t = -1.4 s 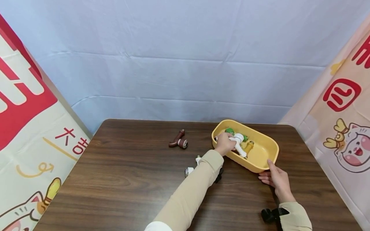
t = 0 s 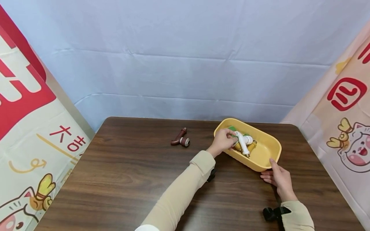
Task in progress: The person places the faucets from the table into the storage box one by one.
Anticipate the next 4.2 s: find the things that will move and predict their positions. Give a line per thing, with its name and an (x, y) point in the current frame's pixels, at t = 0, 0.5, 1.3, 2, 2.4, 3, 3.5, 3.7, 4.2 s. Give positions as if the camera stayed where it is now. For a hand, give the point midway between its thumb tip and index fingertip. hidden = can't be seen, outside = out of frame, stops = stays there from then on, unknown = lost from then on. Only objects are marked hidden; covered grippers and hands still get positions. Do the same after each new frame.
left hand: (241, 137) (242, 139) (238, 146) (235, 153) (230, 157) (221, 163) (213, 163) (210, 164) (204, 164)

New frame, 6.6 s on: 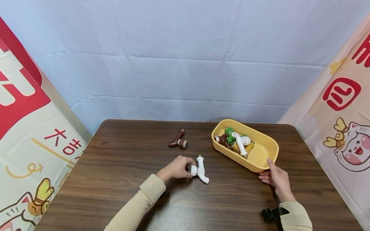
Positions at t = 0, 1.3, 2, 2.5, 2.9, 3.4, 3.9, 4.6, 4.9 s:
white plastic faucet: (200, 171) (204, 167) (207, 163) (211, 159) (215, 156) (221, 153) (227, 151) (234, 147) (238, 146)
left hand: (198, 172) (201, 167) (204, 163) (208, 160) (212, 157) (217, 154) (223, 152) (231, 147) (234, 146)

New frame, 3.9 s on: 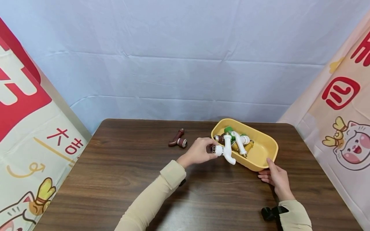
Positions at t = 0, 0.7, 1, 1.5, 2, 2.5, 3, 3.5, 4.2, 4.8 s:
white plastic faucet: (226, 150) (233, 146) (237, 145) (243, 145) (247, 147) (250, 151) (253, 154) stops
left hand: (223, 151) (231, 146) (234, 145) (240, 144) (245, 147) (252, 150) (250, 148) (243, 148) (234, 150) (224, 148)

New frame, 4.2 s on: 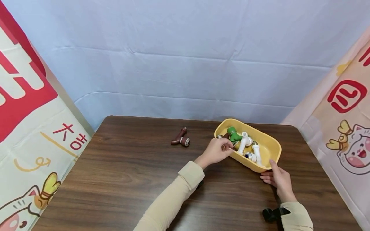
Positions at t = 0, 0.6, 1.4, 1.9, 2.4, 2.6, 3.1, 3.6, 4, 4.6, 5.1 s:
left hand: (237, 150) (227, 148) (214, 147) (206, 143) (199, 141) (196, 139) (189, 134) (187, 133) (189, 135) (190, 138) (189, 138)

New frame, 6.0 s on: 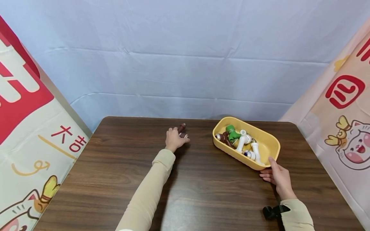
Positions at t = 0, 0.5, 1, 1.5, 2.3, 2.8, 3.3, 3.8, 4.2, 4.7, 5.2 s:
brown faucet: (181, 131) (181, 129) (183, 128) (187, 127) (195, 126) (201, 126) (206, 127) (211, 126) (214, 126) (218, 128) (223, 130)
left hand: (188, 134) (189, 132) (191, 130) (194, 129) (202, 128) (208, 128) (213, 129) (217, 128) (220, 128) (225, 129) (229, 133)

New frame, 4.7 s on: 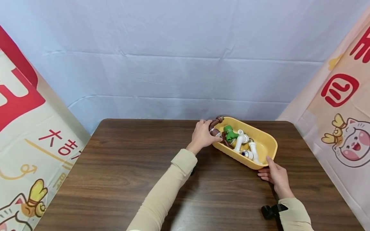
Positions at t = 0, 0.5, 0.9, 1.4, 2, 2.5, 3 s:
brown faucet: (214, 127) (219, 129) (227, 132) (237, 135) (246, 139) (251, 142) (257, 151)
left hand: (222, 129) (226, 133) (235, 136) (245, 142) (252, 144) (256, 148) (261, 147)

